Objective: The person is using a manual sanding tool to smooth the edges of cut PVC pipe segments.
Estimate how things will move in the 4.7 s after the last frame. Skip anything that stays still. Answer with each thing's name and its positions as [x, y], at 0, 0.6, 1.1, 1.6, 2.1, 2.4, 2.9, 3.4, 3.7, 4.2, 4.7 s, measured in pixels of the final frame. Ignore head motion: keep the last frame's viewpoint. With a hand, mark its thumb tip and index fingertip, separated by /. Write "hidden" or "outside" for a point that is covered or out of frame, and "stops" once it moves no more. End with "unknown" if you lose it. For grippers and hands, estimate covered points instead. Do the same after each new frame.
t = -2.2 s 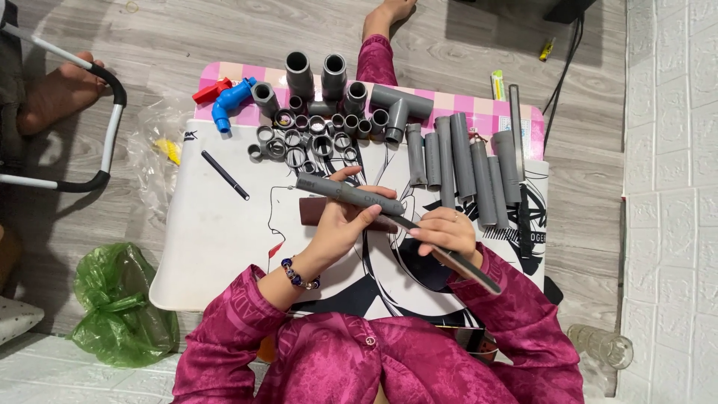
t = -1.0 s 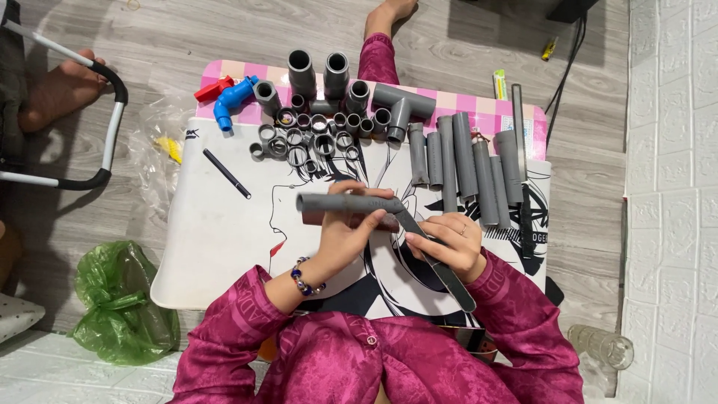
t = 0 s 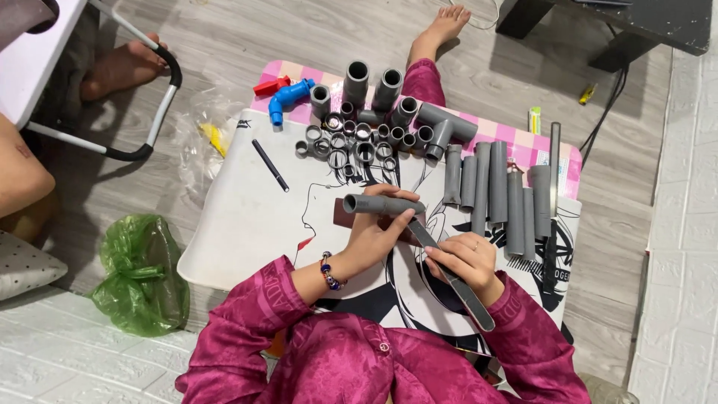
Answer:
grey PVC pipe segment with tapered end: [384, 205] [395, 220] [395, 207] [403, 233] [328, 146] [330, 147] [319, 140] [352, 189] [344, 197] [278, 174] outside
long black sanding file: [451, 273] [460, 276] [465, 272] [465, 268] [466, 257] [470, 249] [468, 250] [438, 257] [454, 245] [459, 241] [345, 241]
left hand: [414, 213]/[400, 194] [425, 229]/[414, 205] [428, 224]/[412, 194] [435, 233]/[430, 217] [360, 154]/[333, 124] [360, 157]/[337, 126] [350, 154]/[329, 122] [376, 209]/[370, 161] [373, 214]/[358, 166] [311, 181]/[288, 148] outside
right hand: [428, 254]/[426, 251] [431, 250]/[432, 245] [438, 244]/[440, 239] [443, 241]/[444, 239] [443, 243]/[443, 238] [447, 237]/[446, 231] [445, 237]/[443, 230] [415, 246]/[417, 240] [430, 234]/[437, 233] [437, 235]/[438, 236] [311, 225]/[295, 220]

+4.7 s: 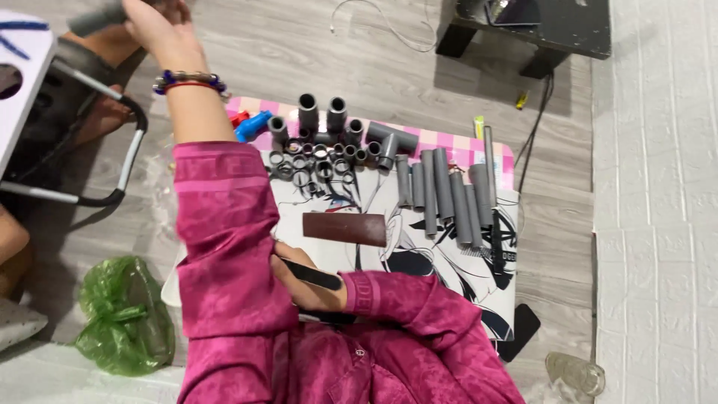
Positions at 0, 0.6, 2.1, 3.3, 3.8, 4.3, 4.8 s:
grey PVC pipe segment with tapered end: [114, 12] [390, 203] [351, 214] [364, 230] [315, 186] [326, 194] [322, 198]
long black sanding file: [305, 273] [447, 37] [438, 275] [425, 297] [416, 284] [412, 273] [412, 266]
left hand: outside [397, 226]/[393, 213] [370, 235]/[374, 194] [386, 244]/[387, 224] [335, 196]/[330, 179] [344, 203]/[343, 179] [350, 211]/[347, 184]
right hand: [270, 261]/[258, 258] [441, 33]/[435, 28] [400, 265]/[403, 262] [394, 264]/[393, 257] [387, 269]/[388, 265] [387, 258]/[386, 254] [388, 254]/[387, 249]

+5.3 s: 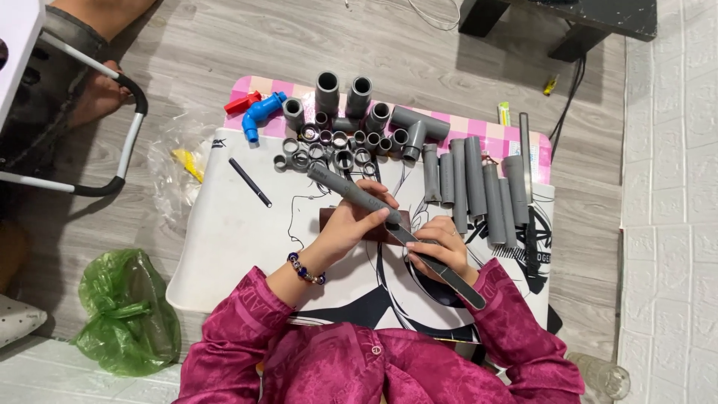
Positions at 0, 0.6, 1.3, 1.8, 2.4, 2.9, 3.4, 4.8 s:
grey PVC pipe segment with tapered end: [355, 194] [367, 202] [365, 203] [363, 209] stops
left hand: [385, 211]/[384, 190] [396, 217]/[399, 205] [396, 216]/[399, 205] [395, 219]/[396, 210] [396, 221]/[392, 215] [394, 220]/[391, 216] [393, 220]/[389, 215] [389, 213]/[389, 207]

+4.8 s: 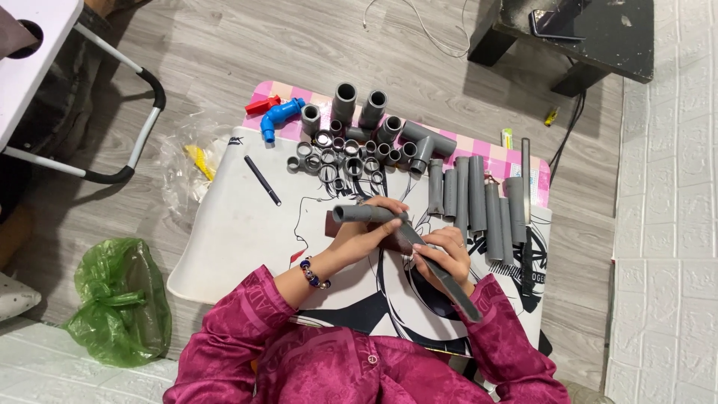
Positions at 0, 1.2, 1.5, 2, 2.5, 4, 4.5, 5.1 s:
grey PVC pipe segment with tapered end: [369, 214] [410, 208] [407, 207] [394, 196] [389, 199] [398, 263] [408, 274] [399, 260]
long black sanding file: [440, 270] [437, 258] [438, 257] [455, 262] [444, 280] [465, 280] stops
left hand: [399, 218]/[399, 212] [410, 227]/[421, 209] [408, 225]/[421, 212] [396, 215]/[408, 191] [401, 223]/[405, 188] [425, 252]/[407, 253] [432, 256]/[415, 258] [429, 253]/[416, 254]
right hand: [416, 252]/[415, 248] [404, 257]/[424, 255] [408, 253]/[421, 253] [435, 260]/[432, 240] [423, 264]/[428, 259] [438, 250]/[437, 251] [443, 250]/[444, 253] [444, 246]/[452, 249]

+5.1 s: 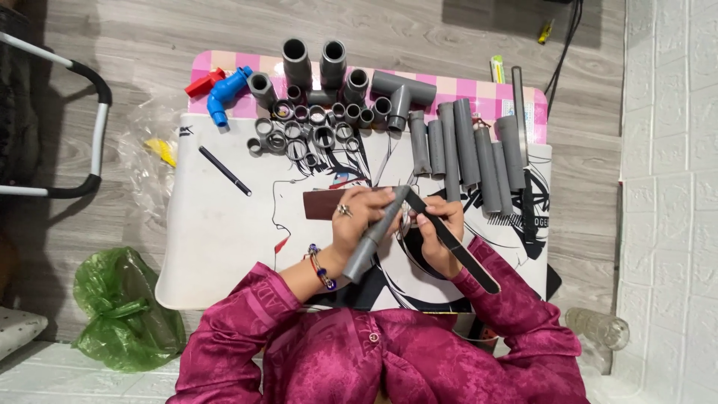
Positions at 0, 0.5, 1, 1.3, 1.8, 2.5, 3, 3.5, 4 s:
grey PVC pipe segment with tapered end: [375, 235] [381, 244] [373, 233] [328, 181] [364, 174] [372, 160] [368, 160] stops
long black sanding file: [451, 240] [445, 237] [443, 233] [481, 216] [433, 230] [437, 233] stops
left hand: [405, 222]/[392, 225] [410, 221]/[391, 227] [404, 210]/[387, 216] [368, 183]/[341, 157] [376, 197]/[370, 155] [363, 185]/[368, 149] [361, 183]/[364, 147] stops
right hand: [423, 211]/[432, 213] [420, 209]/[428, 211] [419, 205]/[426, 206] [464, 187]/[471, 185] [394, 227]/[419, 211] [404, 219]/[420, 214] [407, 219]/[419, 214] [406, 220]/[419, 215] [416, 211]/[424, 191]

